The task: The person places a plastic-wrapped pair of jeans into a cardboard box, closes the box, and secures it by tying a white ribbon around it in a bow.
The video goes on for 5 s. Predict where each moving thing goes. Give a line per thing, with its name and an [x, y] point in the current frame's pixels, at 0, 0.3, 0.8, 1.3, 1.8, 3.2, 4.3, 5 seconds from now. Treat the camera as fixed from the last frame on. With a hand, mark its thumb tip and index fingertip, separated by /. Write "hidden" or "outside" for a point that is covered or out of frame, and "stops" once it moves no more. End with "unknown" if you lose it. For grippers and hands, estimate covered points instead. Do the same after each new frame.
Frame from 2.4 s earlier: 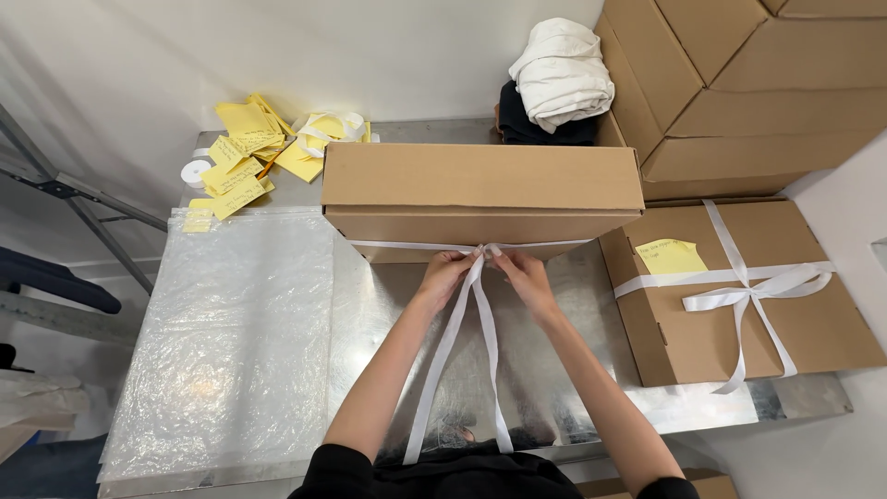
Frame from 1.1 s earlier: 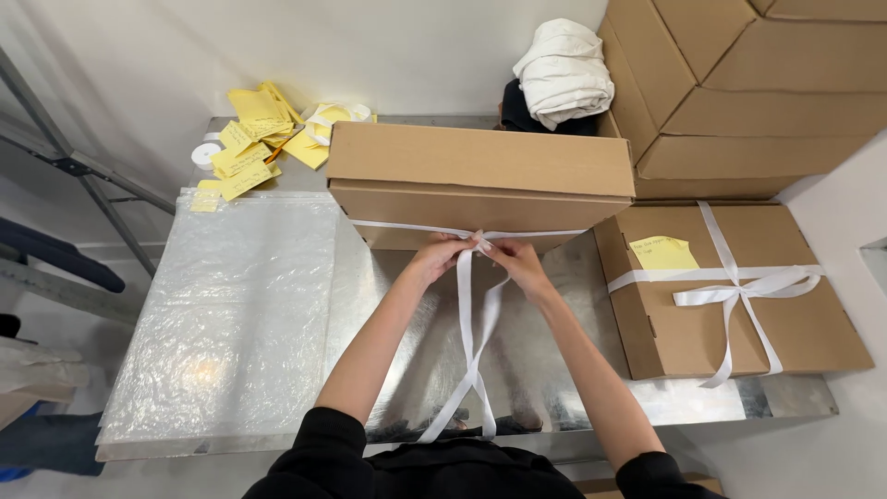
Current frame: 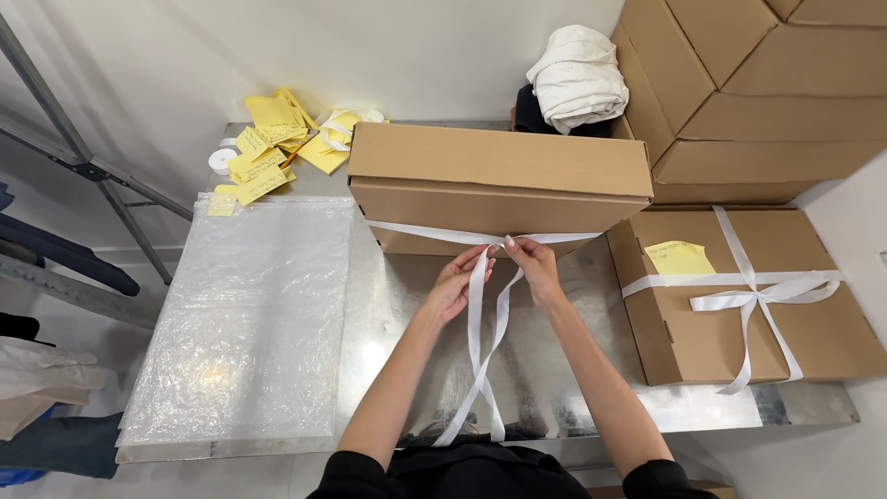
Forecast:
brown cardboard box: [498, 187] [498, 187] [498, 187] [498, 187] [498, 187] [500, 184] [413, 173] [427, 169]
white ribbon: [492, 251] [487, 248] [496, 252] [499, 244] [493, 237] [498, 236] [425, 219] [444, 218]
left hand: [488, 266]/[487, 244] [483, 243]/[485, 239] [494, 236]/[501, 234] [514, 159]/[512, 156] [493, 139]/[500, 140] [511, 130]/[514, 134] [400, 212]/[388, 126] [414, 194]/[407, 111]
right hand: [503, 236]/[501, 242] [500, 243]/[501, 246] [486, 255]/[486, 262] [478, 255]/[478, 264] [489, 251]/[485, 246] [491, 253]/[488, 252] [490, 271]/[496, 270] [488, 293]/[492, 301]

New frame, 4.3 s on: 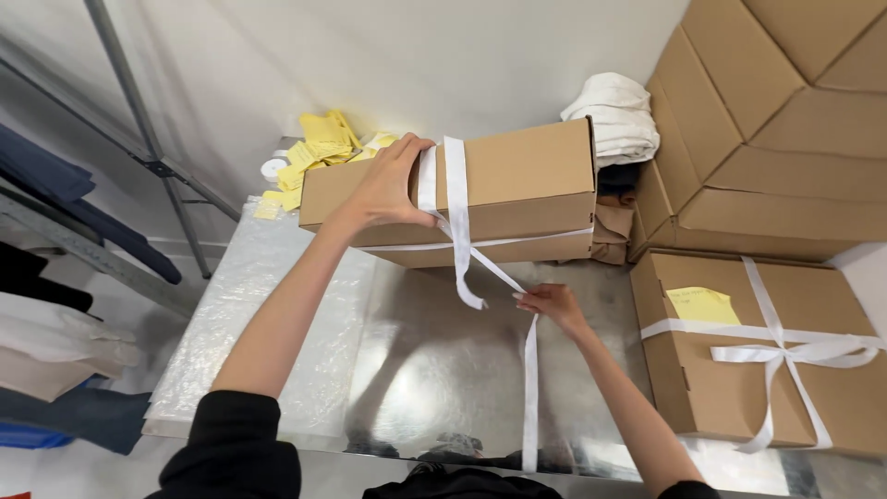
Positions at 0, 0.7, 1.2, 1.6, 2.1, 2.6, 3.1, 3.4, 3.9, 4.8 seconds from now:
brown cardboard box: [455, 194] [466, 192] [431, 220] [421, 287] [458, 366] [458, 339] [443, 330] stops
white ribbon: [459, 238] [476, 240] [389, 251] [394, 287] [478, 351] [461, 318] [465, 323] [465, 326] [472, 317] [464, 320]
left hand: [437, 229]/[435, 150] [452, 214]/[453, 138] [366, 262]/[371, 174] [377, 324]/[379, 234] [440, 404]/[463, 359] [446, 411]/[464, 388] [459, 403]/[465, 379] [467, 387]/[469, 360] [478, 295]/[479, 291] [476, 298]/[483, 294]
right hand: [515, 296]/[521, 296] [511, 317]/[514, 327] [541, 253]/[536, 249] [548, 195]/[534, 203] [503, 200]/[503, 188] [472, 265]/[468, 251] [475, 309]/[474, 295] [478, 291]/[481, 275] [495, 323]/[493, 312] [500, 327]/[500, 314]

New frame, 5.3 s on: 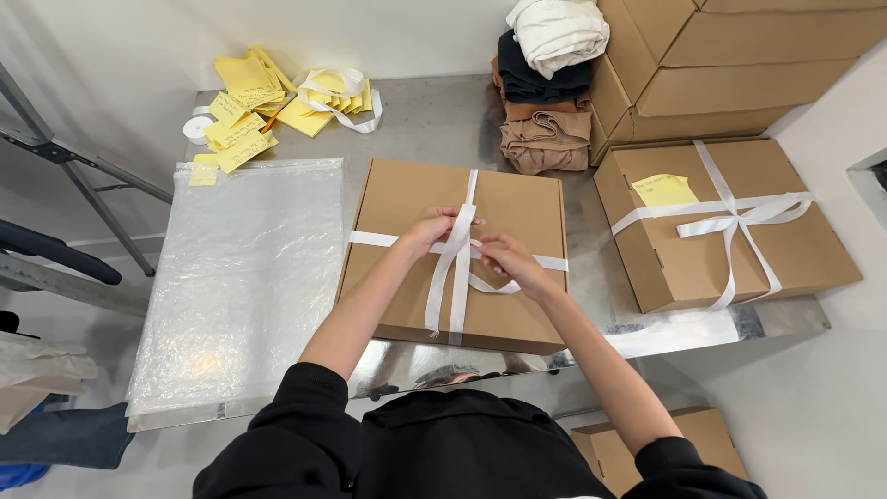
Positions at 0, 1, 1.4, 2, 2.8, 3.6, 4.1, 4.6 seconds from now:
left hand: [473, 222]/[478, 219] [457, 215]/[466, 210] [458, 217]/[464, 212] [466, 219]/[469, 213] [470, 215]/[474, 216] [467, 222]/[469, 225] [460, 215]/[460, 216] [462, 215]/[460, 216]
right hand: [480, 249]/[479, 240] [464, 219]/[457, 236] [458, 237]/[460, 238] [448, 269]/[457, 266] [465, 253]/[484, 239] [442, 290]/[435, 259] [435, 299]/[423, 262] [447, 275]/[442, 257]

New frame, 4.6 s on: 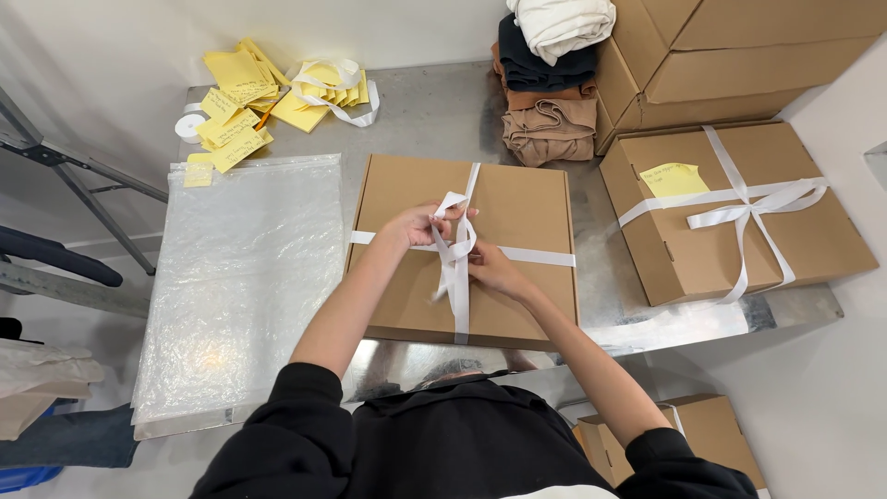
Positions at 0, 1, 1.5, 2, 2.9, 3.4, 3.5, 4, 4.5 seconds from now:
white ribbon: [459, 247] [464, 243] [466, 240] [472, 242] [479, 241] stops
left hand: [469, 206]/[467, 207] [479, 207]/[477, 205] [474, 209]/[477, 210] [466, 218]/[466, 218] [427, 235]/[431, 244] [423, 233]/[425, 242] [425, 233]/[428, 243] [431, 226]/[437, 229] [411, 253]/[417, 266]
right hand: [455, 266]/[449, 248] [480, 227]/[470, 209] [474, 245]/[456, 239] [488, 242]/[485, 248] [512, 241]/[513, 245] [510, 249]/[486, 243] [511, 244]/[486, 237] [513, 238]/[490, 226] [510, 251]/[486, 251]

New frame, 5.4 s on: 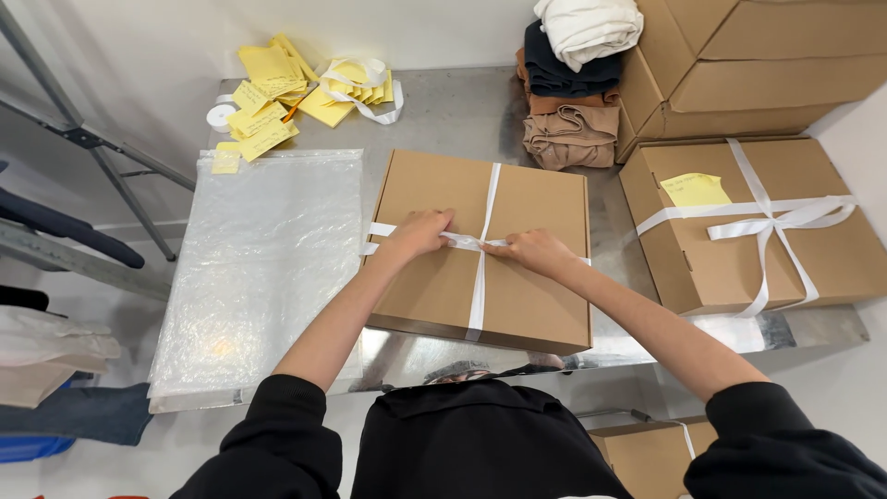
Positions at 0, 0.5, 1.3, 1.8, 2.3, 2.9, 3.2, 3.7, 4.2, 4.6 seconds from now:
left hand: [448, 243]/[446, 231] [454, 216]/[442, 263] [438, 211]/[444, 210] [464, 220]/[465, 200] [472, 248]/[492, 223] [476, 246]/[487, 220] [472, 245]/[483, 218] [468, 243]/[482, 219] [468, 244]/[489, 224] [470, 241]/[489, 220]
right hand: [520, 248]/[487, 250] [520, 250]/[487, 251] [517, 253]/[486, 252] [511, 255]/[485, 252] [531, 242]/[524, 222] [518, 233]/[510, 251] [508, 227]/[497, 224] [497, 241]/[495, 234] [489, 228]/[484, 211] [490, 231]/[480, 216]

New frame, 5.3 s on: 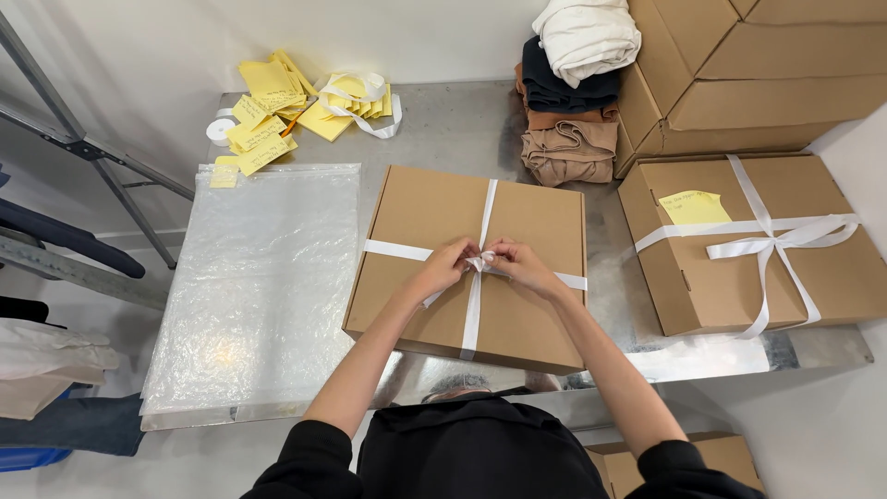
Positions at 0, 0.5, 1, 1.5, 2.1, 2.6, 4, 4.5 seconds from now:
left hand: [469, 263]/[477, 252] [467, 261]/[475, 253] [471, 260]/[471, 247] [470, 244]/[471, 249] [467, 246]/[468, 255] [447, 251]/[445, 254] [476, 266]/[474, 259] [474, 261]/[474, 260]
right hand: [482, 259]/[478, 259] [484, 265]/[484, 267] [490, 257]/[484, 255] [484, 254]/[480, 257] [488, 262]/[482, 263] [514, 257]/[506, 253] [499, 271]/[503, 266] [507, 265]/[522, 245]

